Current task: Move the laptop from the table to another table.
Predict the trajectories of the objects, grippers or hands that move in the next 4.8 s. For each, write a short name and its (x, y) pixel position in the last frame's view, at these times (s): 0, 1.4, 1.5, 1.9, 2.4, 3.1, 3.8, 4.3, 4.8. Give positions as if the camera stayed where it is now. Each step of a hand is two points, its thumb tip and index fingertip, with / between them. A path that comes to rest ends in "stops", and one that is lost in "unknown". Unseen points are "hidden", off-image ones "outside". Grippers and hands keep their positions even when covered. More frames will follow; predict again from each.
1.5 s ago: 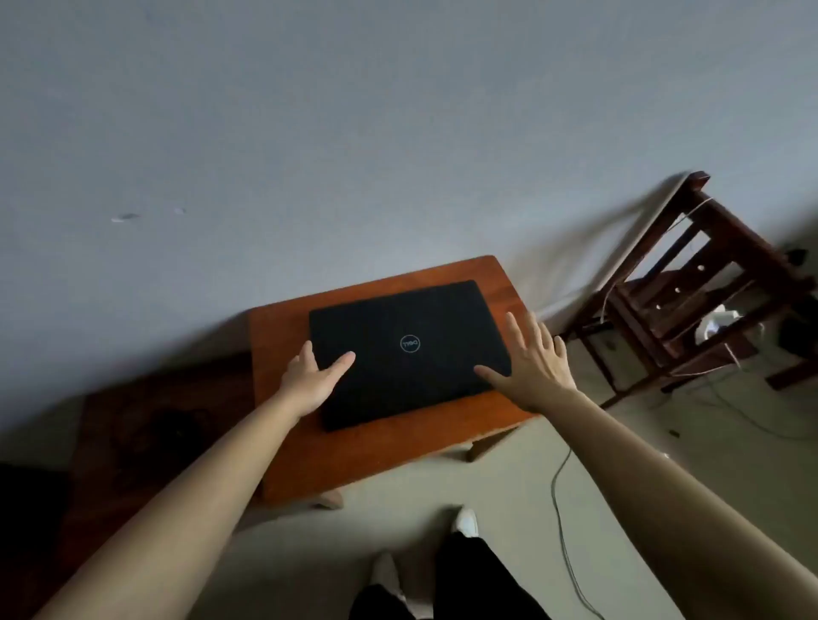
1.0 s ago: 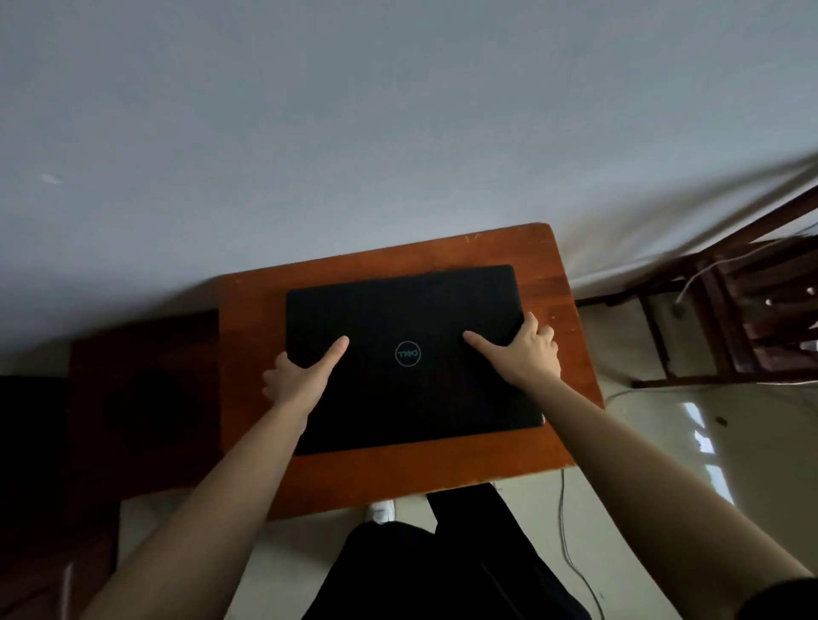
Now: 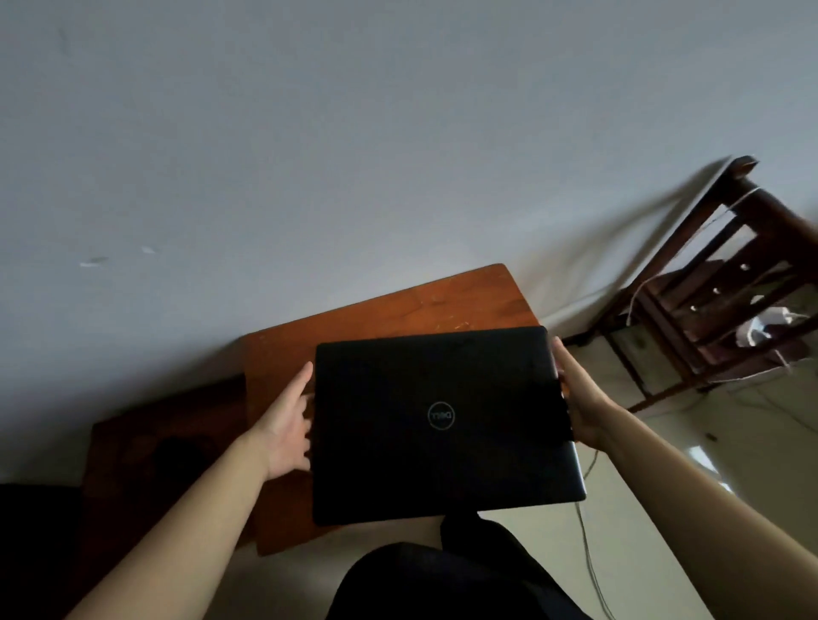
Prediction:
black Dell laptop: (441, 421) outside outside outside outside outside outside outside outside
left hand: (316, 361)/(324, 391) outside outside outside outside outside outside outside outside
right hand: (550, 336)/(522, 362) outside outside outside outside outside outside outside outside

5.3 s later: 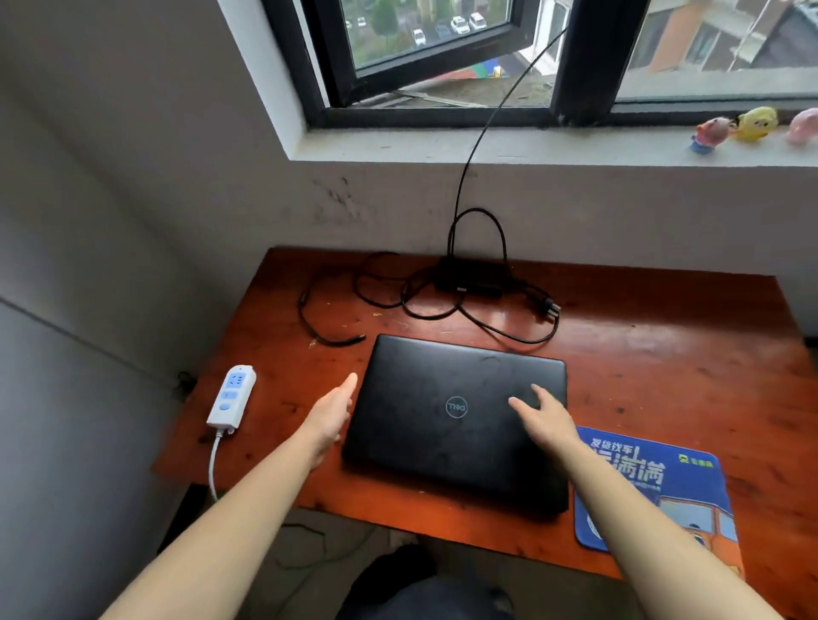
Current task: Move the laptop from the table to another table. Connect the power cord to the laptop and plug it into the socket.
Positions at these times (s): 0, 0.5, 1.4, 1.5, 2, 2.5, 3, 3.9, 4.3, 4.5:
black power cord with adapter: (445, 284) (445, 284) (436, 287) stops
left hand: (354, 373)/(354, 386) (335, 362)/(325, 336) (350, 342)/(353, 339) (350, 341)/(353, 338) (357, 353)/(358, 350) (354, 350)/(364, 345) (350, 350)/(356, 346) (357, 347)/(358, 347) (357, 347)/(361, 345) (358, 353)/(361, 335)
right hand: (510, 398)/(532, 387) (418, 388)/(444, 356) (398, 343)/(409, 338) stops

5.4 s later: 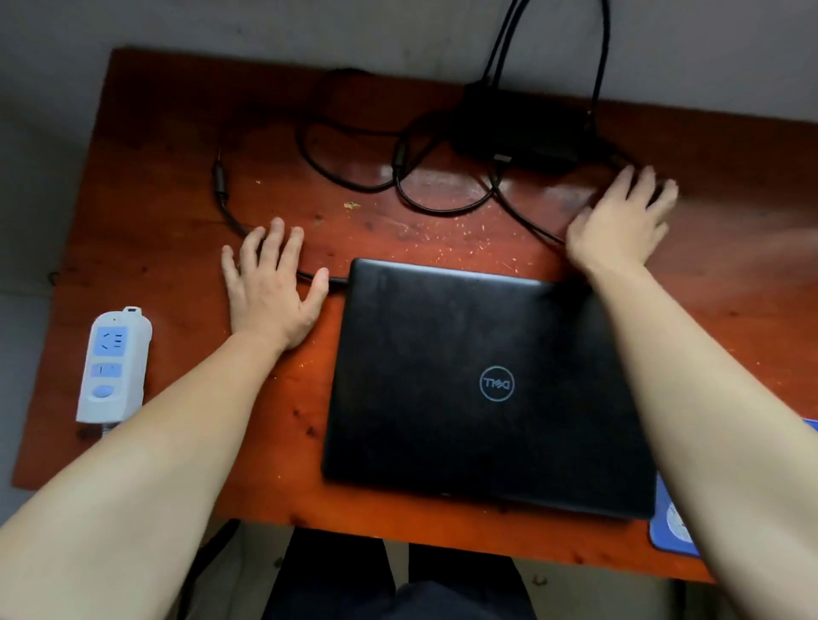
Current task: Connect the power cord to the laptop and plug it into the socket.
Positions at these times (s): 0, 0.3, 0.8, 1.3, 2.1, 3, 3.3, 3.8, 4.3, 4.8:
black power cord with adapter: (467, 153) (460, 145) (441, 167) (383, 189) (387, 174) (358, 180) (359, 181) (353, 189) (344, 185) (357, 183)
white power strip with blue sockets: (114, 367) (114, 367) (114, 367) (111, 372) (111, 365) (167, 365) (168, 366) (166, 366) (170, 362) (190, 357)
left hand: (319, 268)/(293, 232) (327, 257)/(294, 226) (226, 310)/(213, 283) (119, 424)/(102, 365) (129, 389)/(107, 366) (176, 401)/(146, 350) (177, 400)/(144, 350) (178, 403)/(149, 365) (184, 401)/(137, 385) (207, 396)/(168, 374)
right hand: (596, 210)/(638, 168) (607, 210)/(623, 199) (387, 260)/(387, 278) (240, 388)/(233, 392) (208, 392)/(237, 373) (181, 364)/(187, 343) (178, 363)/(207, 345) (186, 355)/(188, 355) (183, 344)/(187, 351) (181, 360)/(208, 357)

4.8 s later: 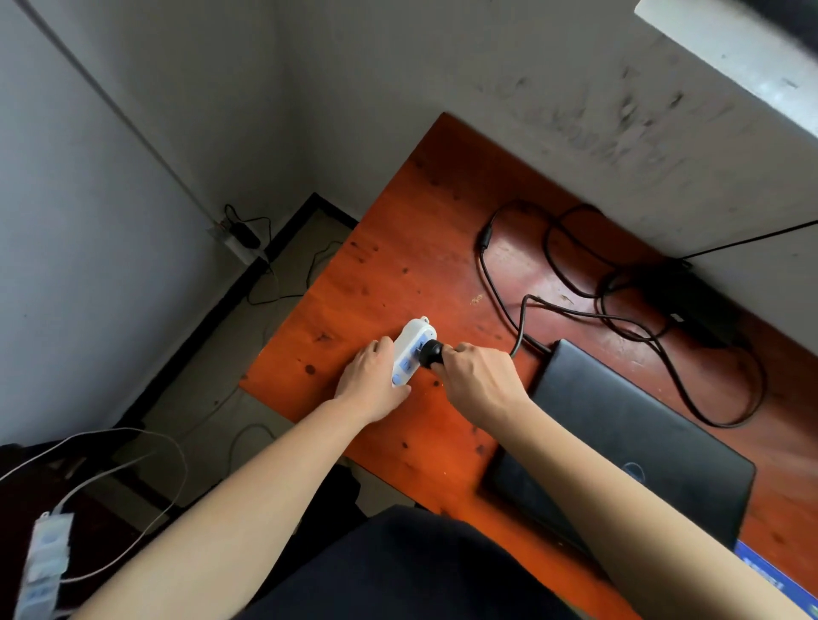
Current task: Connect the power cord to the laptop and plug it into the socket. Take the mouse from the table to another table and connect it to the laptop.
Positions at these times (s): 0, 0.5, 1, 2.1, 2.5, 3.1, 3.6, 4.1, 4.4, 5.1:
white power strip with blue sockets: (410, 350) (409, 351) (406, 345) (394, 366) stops
left hand: (411, 386)/(391, 356) (408, 386)/(391, 358) (408, 381)/(388, 355) (404, 343)/(383, 306) (309, 603)/(231, 540) unknown
right hand: (439, 358)/(453, 364) (441, 357)/(450, 363) (452, 346)/(442, 351) (530, 374)/(556, 324) (441, 454)/(438, 379) unknown

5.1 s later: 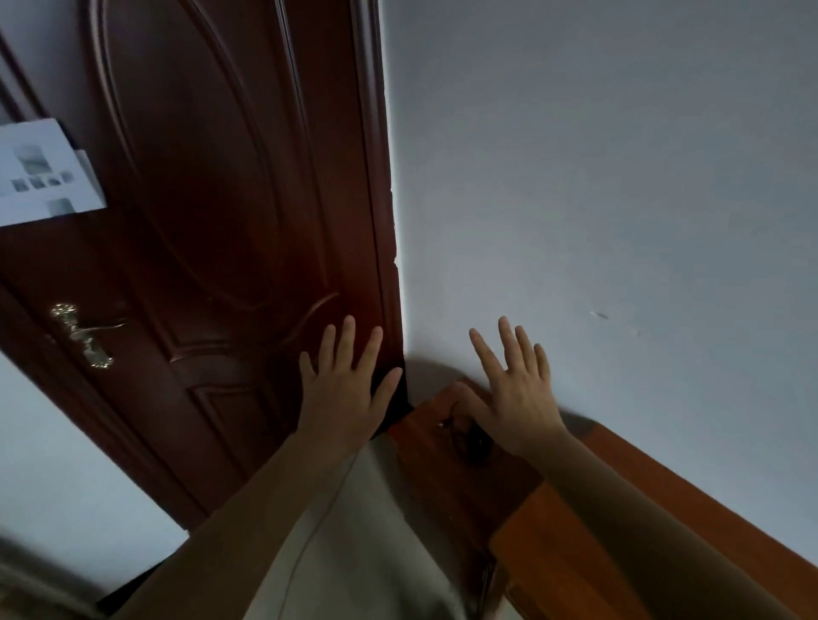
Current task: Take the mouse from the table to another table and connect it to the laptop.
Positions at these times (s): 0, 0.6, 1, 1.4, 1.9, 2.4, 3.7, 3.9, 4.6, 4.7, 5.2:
black wired mouse: (470, 437) (470, 437) (470, 437) (470, 437) (470, 437) (477, 425) outside outside hidden hidden hidden
left hand: (392, 367)/(374, 329) (421, 295)/(416, 272) (444, 306)/(452, 289) (454, 360)/(458, 354) (451, 418)/(444, 412) (444, 419)/(440, 418) (562, 347)/(562, 365) (684, 495)/(692, 530) unknown
right hand: (460, 378)/(477, 327) (464, 313)/(479, 285) (492, 347)/(519, 329) (494, 391)/(520, 383) (494, 455)/(509, 458) (465, 434)/(494, 426) (642, 600)/outside unknown

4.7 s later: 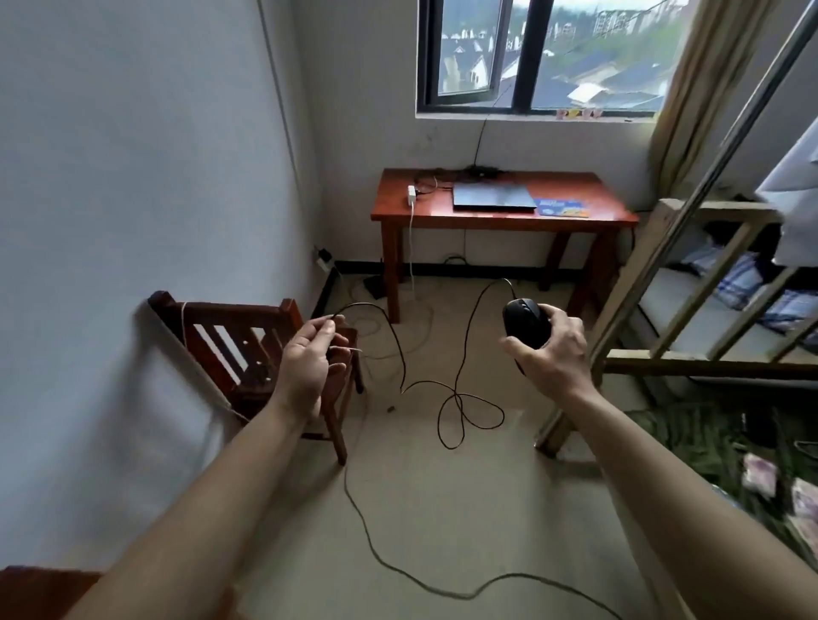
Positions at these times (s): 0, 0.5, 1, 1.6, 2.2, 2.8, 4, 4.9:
black wired mouse: (525, 323) (554, 230) (573, 147) (574, 100) (570, 97) (561, 176) (558, 181) hidden
left hand: (330, 323)/(343, 321) (434, 215)/(440, 214) (475, 141)/(481, 139) (495, 98)/(498, 96) (505, 95)/(509, 94) (511, 181)/(514, 182) (473, 156)/(475, 156) (434, 189)/(436, 190)
right hand: (506, 336)/(536, 306) (538, 238)/(563, 226) (560, 156)/(578, 148) (564, 108)/(580, 102) (561, 103)/(574, 101) (552, 184)/(563, 186) (501, 163)/(498, 171) (464, 156)/(463, 155)

